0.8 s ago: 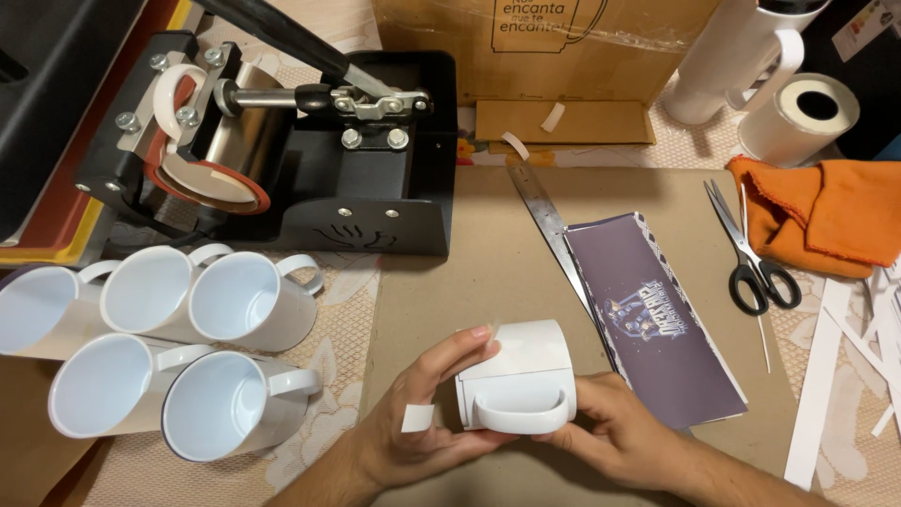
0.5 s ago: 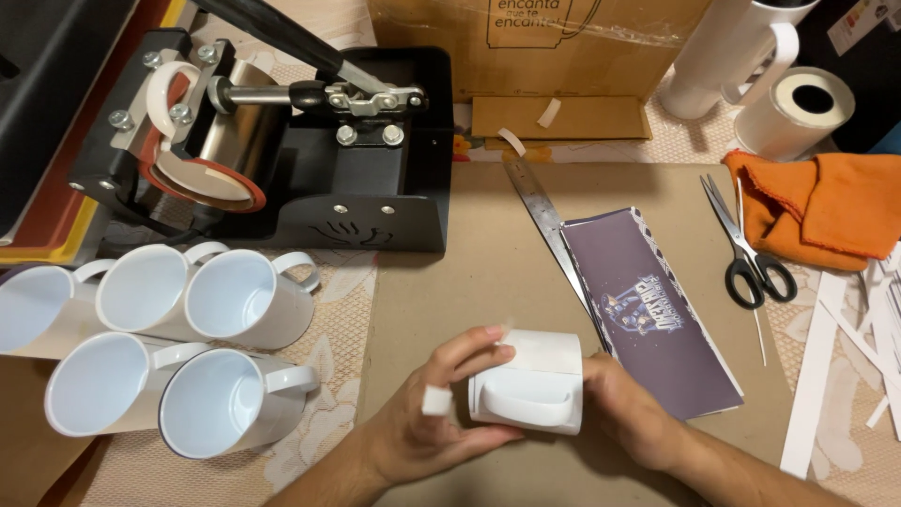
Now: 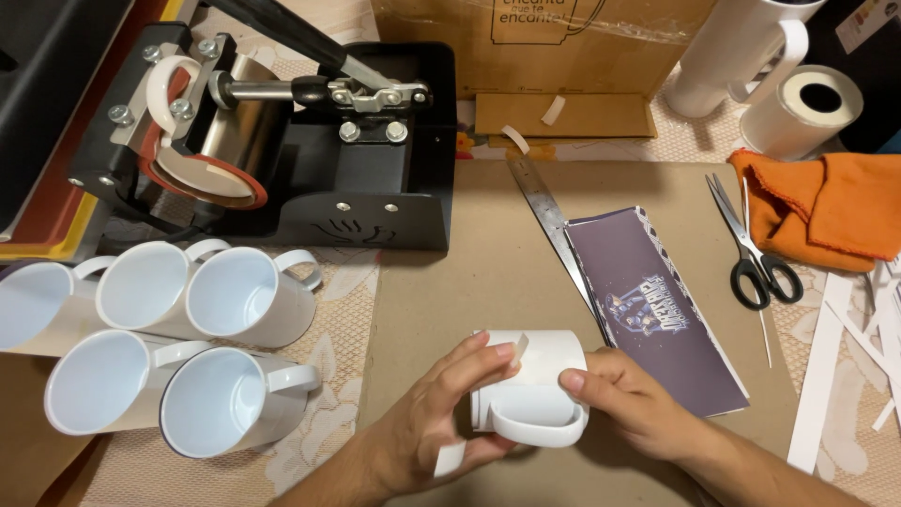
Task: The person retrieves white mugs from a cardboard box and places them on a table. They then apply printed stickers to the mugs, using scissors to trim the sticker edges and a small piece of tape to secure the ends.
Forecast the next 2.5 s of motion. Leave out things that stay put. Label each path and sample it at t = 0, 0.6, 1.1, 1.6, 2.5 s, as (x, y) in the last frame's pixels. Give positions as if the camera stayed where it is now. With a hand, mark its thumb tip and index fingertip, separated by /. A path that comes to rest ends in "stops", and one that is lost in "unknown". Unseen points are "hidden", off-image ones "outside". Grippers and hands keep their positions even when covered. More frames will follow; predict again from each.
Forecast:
white mug wrapped in transfer paper: (531, 384) (526, 380) (526, 370) (520, 338) (525, 331)
small piece of white tape: (449, 459) (443, 368) (437, 349) (421, 215) (416, 205)
small piece of white tape: (520, 348) (522, 333) (523, 323) (549, 313) (584, 300)
left hand: (520, 442)/(490, 375) (525, 417)/(466, 361) (522, 414)/(474, 340) (520, 373)/(427, 234) (526, 363)/(425, 218)
right hand: (566, 376)/(565, 417) (545, 325)/(527, 307) (546, 316)/(542, 315) (575, 336)/(573, 330) (568, 358)/(598, 304)

